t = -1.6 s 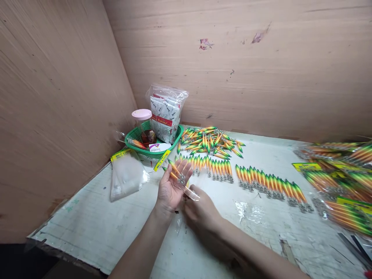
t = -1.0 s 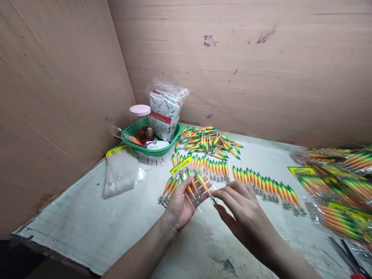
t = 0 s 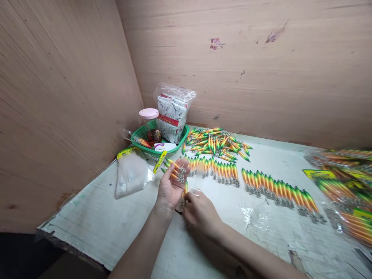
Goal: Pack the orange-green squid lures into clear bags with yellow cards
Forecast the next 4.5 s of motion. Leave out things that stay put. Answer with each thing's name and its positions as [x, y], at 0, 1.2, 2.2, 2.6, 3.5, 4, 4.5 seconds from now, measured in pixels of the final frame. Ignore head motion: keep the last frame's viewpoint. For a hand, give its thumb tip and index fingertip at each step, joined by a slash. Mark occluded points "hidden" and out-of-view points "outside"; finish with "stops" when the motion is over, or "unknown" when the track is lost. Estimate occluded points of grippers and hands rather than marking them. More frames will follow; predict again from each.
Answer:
clear bag with yellow card: [173, 172] [198, 190] [202, 191] [200, 193] stops
orange-green squid lure: [175, 166] [201, 183] [205, 187] [203, 187] [202, 188] [204, 191] [203, 191]
orange-green squid lure: [186, 188] [237, 204] [237, 221] [236, 220] [231, 219] [215, 191] [211, 188]
orange-green squid lure: hidden [227, 209] [226, 229] [228, 224] [227, 218] [226, 222] [226, 222]
left hand: [174, 166]/[179, 161] [201, 178]/[205, 177] [206, 184]/[209, 182] [204, 183]/[207, 182] [202, 182]/[207, 181] [207, 186]/[211, 186] [206, 187]/[211, 185]
right hand: [189, 208]/[186, 203] [241, 228]/[231, 223] [248, 258]/[242, 262] [256, 251]/[249, 256] [257, 242]/[240, 241] [233, 211]/[224, 203] [231, 222]/[233, 218]

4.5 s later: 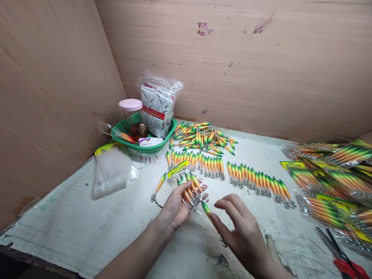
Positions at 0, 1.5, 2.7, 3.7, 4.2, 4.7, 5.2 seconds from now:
clear bag with yellow card: [187, 190] [190, 191] [191, 187] [194, 193] [197, 195] stops
orange-green squid lure: [189, 186] [191, 187] [192, 183] [194, 188] [197, 191] stops
orange-green squid lure: [196, 183] [198, 184] [197, 181] [200, 184] [203, 189] stops
orange-green squid lure: [209, 215] [209, 215] [209, 215] [211, 200] [212, 194] [211, 190] [211, 189]
left hand: [192, 182]/[197, 180] [196, 185]/[201, 182] [197, 185]/[201, 182] [202, 188]/[204, 183] [204, 190]/[211, 191] [207, 192]/[211, 191] [208, 194]/[212, 194]
right hand: [215, 215]/[216, 211] [212, 199]/[211, 189] [227, 204]/[219, 188] unknown

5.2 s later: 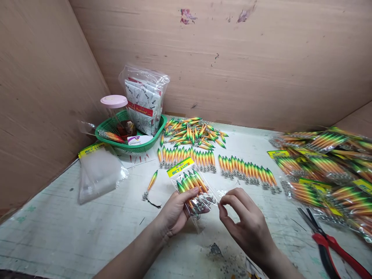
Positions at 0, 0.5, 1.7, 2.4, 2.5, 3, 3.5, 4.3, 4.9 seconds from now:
clear bag with yellow card: [191, 191] [196, 195] [199, 189] [200, 197] [199, 199] [197, 198] [198, 202] [198, 208] [197, 208]
orange-green squid lure: [191, 186] [195, 190] [199, 189] [200, 195] [199, 200] [199, 200] [199, 200] [199, 206] [198, 207]
orange-green squid lure: [196, 184] [200, 188] [204, 189] [204, 195] [203, 200] [203, 200] [203, 200] [204, 206] [203, 206]
orange-green squid lure: [201, 183] [205, 187] [208, 189] [208, 194] [208, 200] [208, 200] [208, 200] [209, 206] [207, 206]
left hand: [199, 188]/[203, 187] [203, 194]/[205, 195] [192, 224]/[206, 199] [194, 226]/[203, 199] [192, 224]/[185, 200] [196, 226]/[182, 212] [193, 227]/[179, 214] [185, 242]/[193, 249] [189, 230]/[190, 238]
right hand: [223, 205]/[222, 207] [219, 211]/[218, 216] [203, 217]/[198, 209] [206, 222]/[203, 210] [216, 228]/[213, 225] [193, 239]/[196, 240] [244, 211]/[240, 217] [232, 250]/[221, 250] [219, 226]/[219, 236]

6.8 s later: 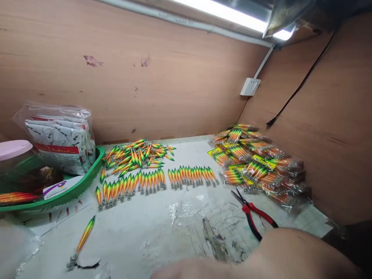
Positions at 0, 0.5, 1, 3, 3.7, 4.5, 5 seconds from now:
clear bag with yellow card: hidden outside outside [142, 221] [141, 208] [145, 211] [137, 224]
orange-green squid lure: [85, 236] [85, 236] [85, 236] [163, 222] [152, 207] [146, 217] [130, 226]

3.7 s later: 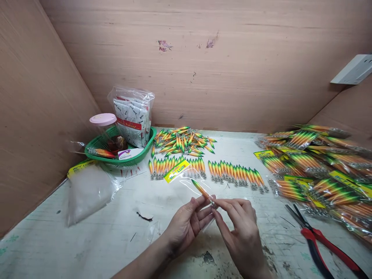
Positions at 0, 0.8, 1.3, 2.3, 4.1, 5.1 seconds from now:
clear bag with yellow card: [191, 188] [190, 192] [187, 201] [188, 201] [189, 204] [194, 208]
orange-green squid lure: [202, 191] [197, 198] [181, 201] [184, 198] [185, 203] [189, 206]
orange-green squid lure: [259, 178] [259, 178] [259, 178] [236, 217] [190, 198] [193, 203]
orange-green squid lure: hidden hidden hidden [254, 176] [213, 227] [196, 199]
left hand: [197, 197]/[211, 197] [186, 191]/[197, 189] [191, 194]/[199, 190] [190, 193]/[197, 191] [191, 194]/[196, 191] [195, 197]/[202, 196]
right hand: [219, 212]/[215, 204] [218, 216]/[211, 214] [207, 225]/[197, 219] [269, 250]/[259, 231] [232, 247]/[223, 244] [258, 188]/[255, 183]

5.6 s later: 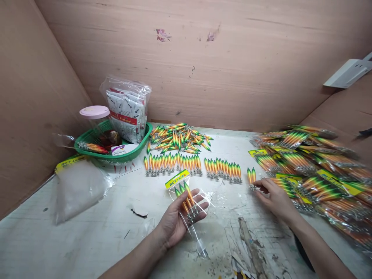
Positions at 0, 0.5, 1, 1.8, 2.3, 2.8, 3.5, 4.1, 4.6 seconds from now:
orange-green squid lure: [254, 176] [218, 228] [225, 219] [200, 197] [190, 195] [194, 199] stops
orange-green squid lure: [249, 177] [211, 239] [220, 228] [221, 225] [222, 224] [221, 221] [221, 221] [224, 224] [210, 214]
right hand: [255, 190]/[254, 188] [242, 258]/[230, 258] [252, 251]/[239, 250] [220, 217]/[208, 208] [218, 251]/[214, 239] [211, 227]/[209, 214] [225, 229]/[222, 218] [229, 252]/[225, 241] [230, 244]/[222, 233]

